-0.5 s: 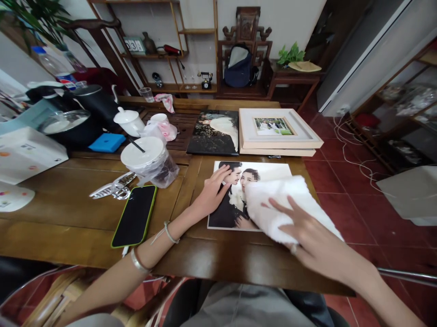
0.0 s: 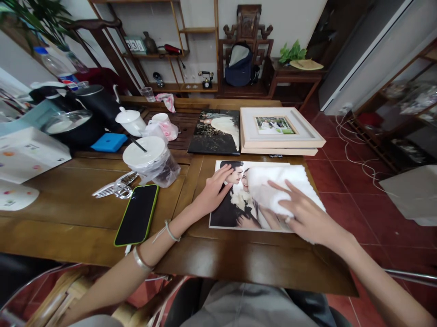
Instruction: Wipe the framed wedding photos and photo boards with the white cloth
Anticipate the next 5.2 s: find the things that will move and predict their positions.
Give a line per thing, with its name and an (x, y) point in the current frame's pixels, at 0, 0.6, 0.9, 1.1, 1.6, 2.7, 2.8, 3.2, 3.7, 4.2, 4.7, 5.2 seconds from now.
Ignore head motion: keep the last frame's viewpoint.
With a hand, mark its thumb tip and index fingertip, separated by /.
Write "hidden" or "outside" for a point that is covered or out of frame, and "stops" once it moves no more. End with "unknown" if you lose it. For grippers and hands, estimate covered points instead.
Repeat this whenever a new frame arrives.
white fluffy cloth: (281, 189) (279, 214) (277, 223) (279, 185) (274, 191) (263, 193) (261, 205) (284, 216) (279, 178) (254, 237) (288, 183) (293, 204)
left hand: (233, 183)/(237, 169) (232, 183)/(235, 169) (232, 182)/(236, 169) (232, 183)/(236, 170) (232, 182)/(236, 170) (228, 177)/(235, 168) (228, 177)/(235, 168) (230, 180)/(236, 170) (228, 175)/(234, 167) (230, 176)/(234, 167) (238, 190)/(237, 171) (238, 188)/(238, 170)
right hand: (289, 214)/(278, 216) (287, 255)/(276, 258) (300, 259)/(290, 267) (283, 209)/(280, 214) (278, 223)/(265, 226) (260, 221)/(248, 219) (264, 240)/(249, 240) (304, 243)/(302, 246) (265, 200)/(257, 198) (275, 281)/(256, 285) (289, 201)/(286, 199) (303, 240)/(290, 241)

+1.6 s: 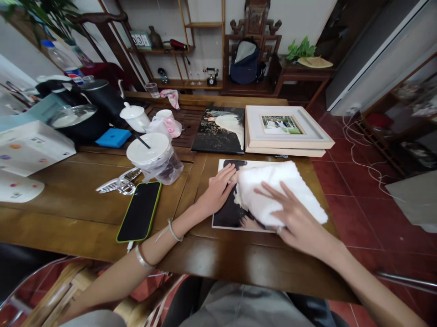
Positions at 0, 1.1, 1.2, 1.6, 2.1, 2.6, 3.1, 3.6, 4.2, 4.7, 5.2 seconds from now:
white fluffy cloth: (279, 193) (268, 194) (265, 207) (289, 218) (284, 179) (258, 239) (294, 184) (298, 207) (289, 185) (289, 197) (285, 209)
left hand: (236, 182)/(239, 169) (232, 177)/(238, 168) (232, 177)/(239, 168) (234, 180)/(240, 169) (232, 174)/(238, 166) (234, 176)/(238, 166) (241, 190)/(241, 170) stops
right hand: (282, 226)/(269, 228) (264, 223)/(252, 220) (267, 243)/(252, 242) (310, 248)/(307, 250) (269, 202)/(261, 199) (278, 285)/(259, 289) (295, 203)/(291, 201) (308, 244)/(294, 245) (287, 202)/(285, 204) (297, 227)/(285, 227) (288, 234)/(289, 234)

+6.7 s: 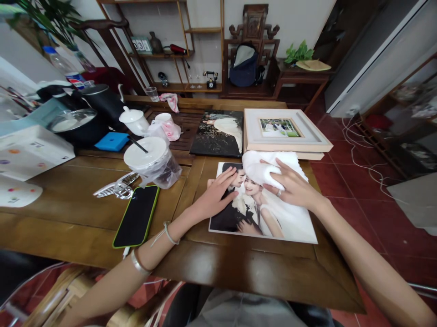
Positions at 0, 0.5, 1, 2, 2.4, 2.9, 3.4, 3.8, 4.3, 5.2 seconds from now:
white fluffy cloth: (274, 174) (275, 232) (273, 183) (274, 211) (277, 174) (278, 246) (274, 172) (272, 217) (274, 187) (277, 216)
left hand: (238, 192)/(241, 173) (234, 184)/(237, 170) (234, 184)/(238, 171) (235, 184)/(239, 171) (234, 184)/(239, 171) (234, 184)/(239, 171) (234, 184)/(239, 171) (232, 183)/(239, 171) stops
right hand: (265, 188)/(267, 189) (292, 270)/(280, 276) (271, 200)/(271, 202) (281, 241)/(275, 245) (268, 188)/(262, 190) (294, 291)/(295, 301) (269, 185)/(265, 189) (273, 256)/(266, 256) (275, 211)/(277, 216) (294, 245)/(290, 253)

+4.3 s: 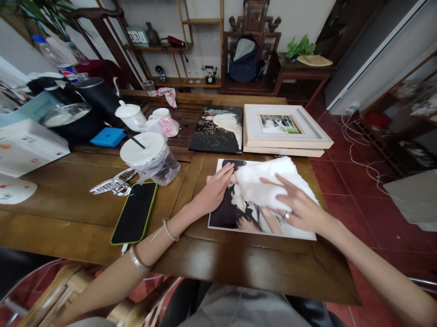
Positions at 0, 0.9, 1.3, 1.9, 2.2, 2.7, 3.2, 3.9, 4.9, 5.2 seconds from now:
white fluffy cloth: (274, 184) (276, 213) (282, 179) (274, 236) (301, 205) (238, 168) (303, 181) (291, 175) (283, 176) (285, 184)
left hand: (229, 180)/(238, 169) (228, 180)/(238, 169) (229, 177)/(238, 165) (242, 194)/(239, 167) (243, 196)/(245, 178) (242, 196)/(246, 185) (241, 194)/(246, 178) (242, 195)/(242, 172) stops
right hand: (275, 208)/(276, 213) (293, 241)/(289, 249) (272, 196)/(263, 197) (299, 276)/(287, 280) (304, 220)/(311, 232) (230, 160)/(234, 173) (305, 173)/(310, 187) (288, 192)/(287, 196) (279, 186)/(283, 190) (279, 204)/(286, 211)

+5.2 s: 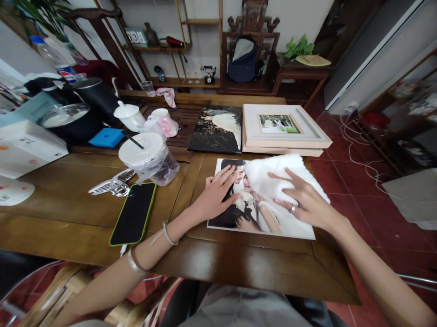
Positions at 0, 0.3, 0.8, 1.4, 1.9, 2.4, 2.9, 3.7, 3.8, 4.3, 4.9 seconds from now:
white fluffy cloth: (283, 183) (289, 235) (285, 174) (276, 230) (285, 172) (274, 233) (285, 172) (273, 199) (272, 182) (277, 188) (276, 191)
left hand: (241, 195)/(242, 173) (240, 195)/(241, 173) (239, 194)/(241, 171) (231, 185)/(240, 171) stops
right hand: (278, 204)/(284, 210) (309, 275)/(297, 281) (273, 182)/(282, 188) (288, 269)/(289, 280) (273, 179)/(278, 186) (283, 271)/(279, 276) (278, 180)/(284, 188) (276, 225)/(282, 234) (268, 200)/(275, 208) (272, 215)/(268, 220) (275, 214)/(281, 224)

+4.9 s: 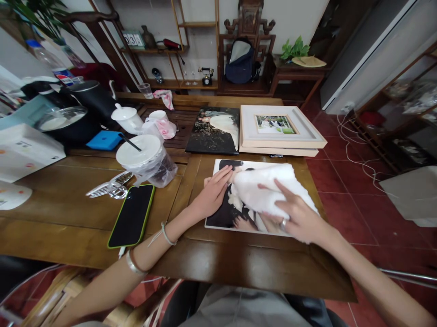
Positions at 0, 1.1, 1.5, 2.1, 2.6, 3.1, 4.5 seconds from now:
white fluffy cloth: (273, 191) (271, 179) (267, 183) (281, 201) (266, 183) (269, 220) (291, 195)
right hand: (272, 213)/(278, 223) (264, 194)/(272, 203) (260, 202)/(259, 209) (289, 225)/(302, 225) (263, 209)/(256, 213) (284, 249)/(282, 256) (293, 215)/(306, 223)

